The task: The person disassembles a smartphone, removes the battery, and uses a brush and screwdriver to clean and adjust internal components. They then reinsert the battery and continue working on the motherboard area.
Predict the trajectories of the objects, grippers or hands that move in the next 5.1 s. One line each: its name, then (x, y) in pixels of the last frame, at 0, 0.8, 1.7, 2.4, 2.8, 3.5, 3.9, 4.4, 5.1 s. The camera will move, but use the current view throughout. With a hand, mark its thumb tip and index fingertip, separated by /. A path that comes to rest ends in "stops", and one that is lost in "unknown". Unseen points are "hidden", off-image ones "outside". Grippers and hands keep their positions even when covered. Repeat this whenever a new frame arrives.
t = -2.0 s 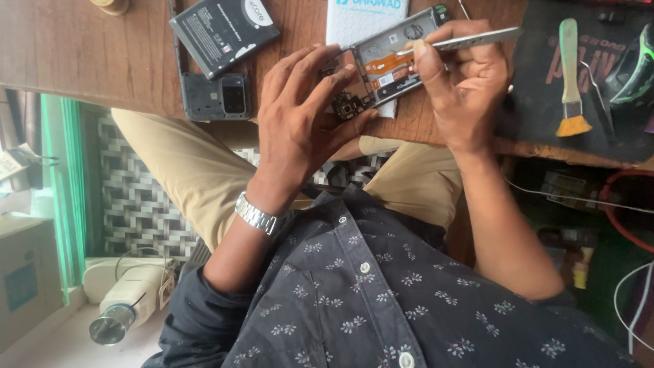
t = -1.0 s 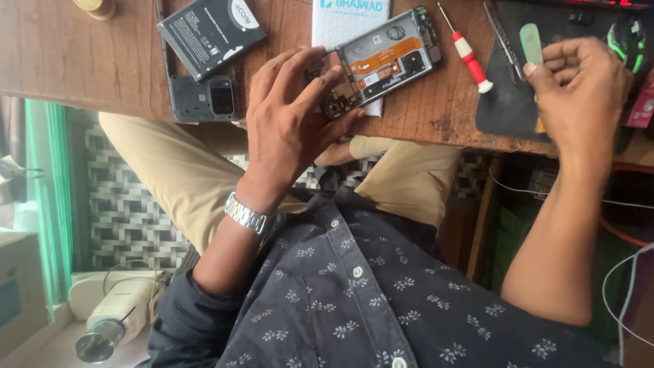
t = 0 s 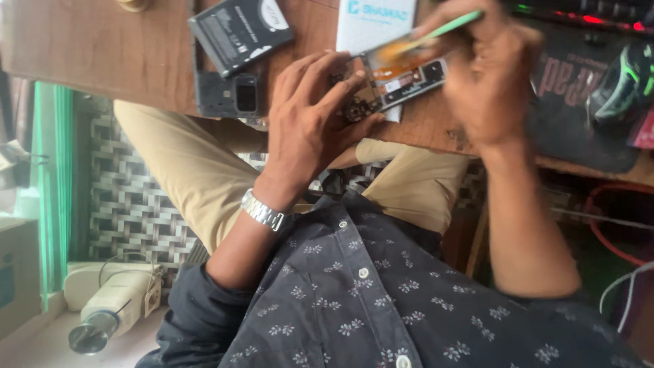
opened smartphone chassis: (393, 74) (387, 81) (383, 85) (388, 81) (390, 81) (396, 77) (406, 77) (418, 79) (421, 75)
green-handled brush: (429, 37) (435, 36) (407, 87) (423, 67) (424, 69) (424, 73) (435, 72) (505, 64) (596, 92)
left hand: (371, 116)/(360, 75) (370, 117)/(358, 76) (371, 117)/(356, 74) (376, 107)/(359, 67) (378, 108)/(361, 70) (377, 113)/(365, 71) (376, 114)/(366, 73) (378, 113)/(371, 71) (373, 111)/(371, 64)
right hand: (443, 16)/(432, 26) (450, 17)/(439, 21) (427, 65)/(417, 70) (445, 39)/(434, 43) (448, 42)/(434, 46) (441, 48)/(436, 50) (439, 52)/(434, 54) (475, 38)/(470, 32) (587, 82)/(619, 61)

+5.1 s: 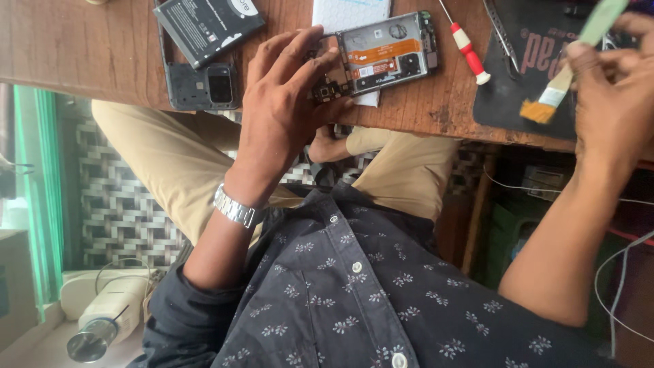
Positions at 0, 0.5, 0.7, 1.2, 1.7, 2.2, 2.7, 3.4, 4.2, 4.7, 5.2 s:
opened smartphone chassis: (373, 55) (367, 57) (389, 53) (389, 53) (389, 53) (389, 53) (389, 53) (389, 53) (371, 57) stops
black phone battery: (209, 22) (209, 22) (209, 22) (227, 1) (381, 63) (418, 72) (416, 72) (419, 69) (399, 54) (394, 55) (393, 56)
green-handled brush: (572, 61) (534, 24) (546, 62) stops
left hand: (343, 102)/(334, 51) (344, 102)/(333, 42) (337, 90)/(324, 35) (249, 35)/outside (382, 117)/(370, 18) (353, 61)/(367, 53) (364, 56)/(371, 55) (372, 52)/(378, 56) (351, 115)/(316, 11) (347, 112)/(304, 4) (346, 111)/(303, 5)
right hand: (570, 54)/(602, 29) (525, 59)/(531, 38) (493, 59)/(499, 45) (494, 69)/(501, 56) (417, 87)/(405, 59) (435, 81)/(453, 51) (438, 74)/(449, 49) (438, 71)/(450, 50) (423, 48)/(421, 28) (413, 48)/(428, 12) (396, 77)/(404, 44)

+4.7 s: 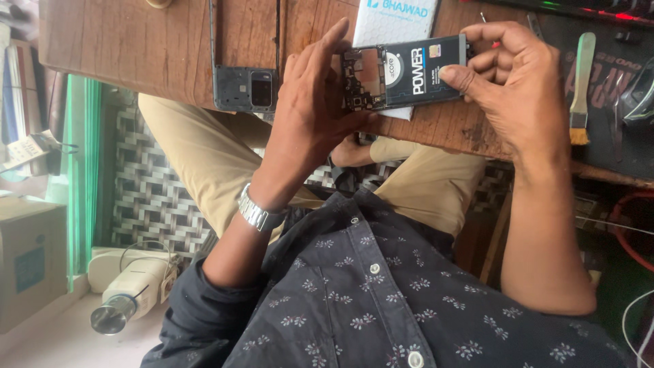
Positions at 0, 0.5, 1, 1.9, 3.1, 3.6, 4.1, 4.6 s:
right hand: (443, 65)/(461, 31) (424, 93)/(434, 61) (414, 107)/(413, 75) (393, 120)/(401, 64) (375, 130)/(378, 69) (374, 131)/(375, 71) (408, 78)/(416, 41) (418, 98)/(426, 44)

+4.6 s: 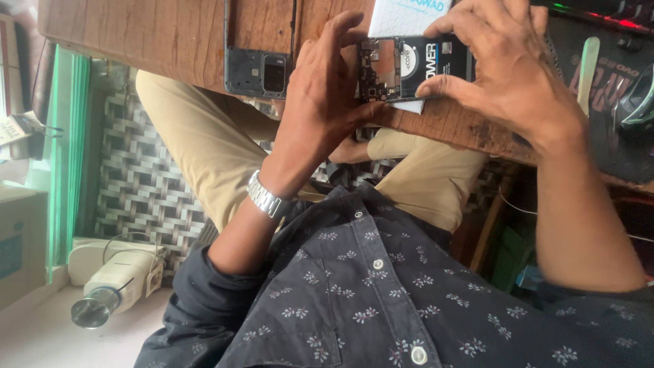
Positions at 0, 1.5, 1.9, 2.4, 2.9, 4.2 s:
black phone battery: (436, 64) (426, 54) (426, 54) (426, 50) (490, 27) (570, 55)
left hand: (381, 107)/(355, 11) (382, 114)/(370, 35) (380, 114)/(368, 36) (380, 108)/(370, 34) (379, 107)/(360, 25) (384, 116)/(339, 5)
right hand: (426, 96)/(438, 42) (440, 74)/(452, 56) (432, 78)/(451, 55) (413, 88)/(421, 77) (512, 48)/(484, 20) (581, 78)/(598, 70)

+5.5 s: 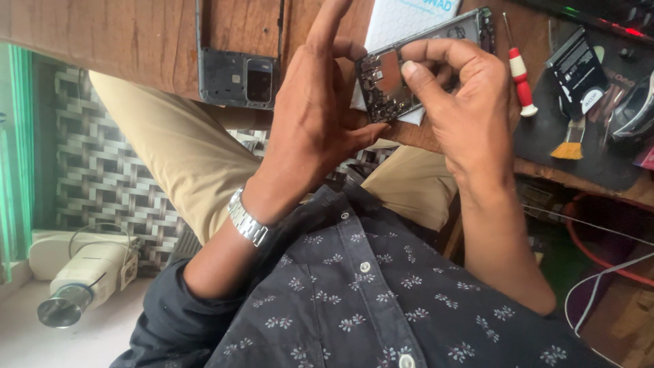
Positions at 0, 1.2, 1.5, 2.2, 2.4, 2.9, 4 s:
left hand: (384, 126)/(336, 3) (378, 124)/(343, 9) (380, 125)/(348, 11) (382, 123)/(343, 13) (380, 126)/(339, 12) (381, 126)/(335, 17) (377, 113)/(324, 20)
right hand: (403, 72)/(404, 54) (421, 107)/(417, 99) (425, 102)/(415, 96) (427, 100)/(418, 94) (425, 101)/(416, 95) (427, 96)/(419, 90) (381, 113)/(401, 76)

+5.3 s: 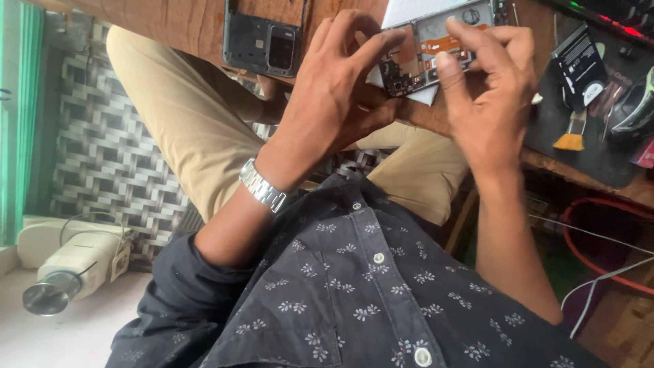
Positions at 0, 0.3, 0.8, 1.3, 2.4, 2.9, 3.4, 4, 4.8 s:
opened smartphone chassis: (441, 44) (444, 47) (451, 50) (448, 50) (447, 36) (451, 38) (453, 34) (452, 37) (456, 48)
red and white screwdriver: (529, 67) (529, 67) (539, 58) (596, 28) outside (505, 9) (466, 48) (474, 42) (515, 74)
left hand: (390, 105)/(401, 30) (402, 103)/(404, 34) (405, 99)/(405, 41) (405, 99)/(405, 42) (410, 92)/(412, 26) (409, 93)/(410, 28) (408, 92)/(410, 26) (408, 94)/(410, 29) (409, 99)/(409, 37)
right hand: (438, 63)/(451, 25) (477, 64)/(495, 37) (514, 85)/(530, 76) (525, 56)/(555, 33) (470, 21)/(481, 16) (472, 19)/(481, 17) (439, 52)/(460, 41) (457, 46)/(473, 43) (517, 81)/(548, 67)

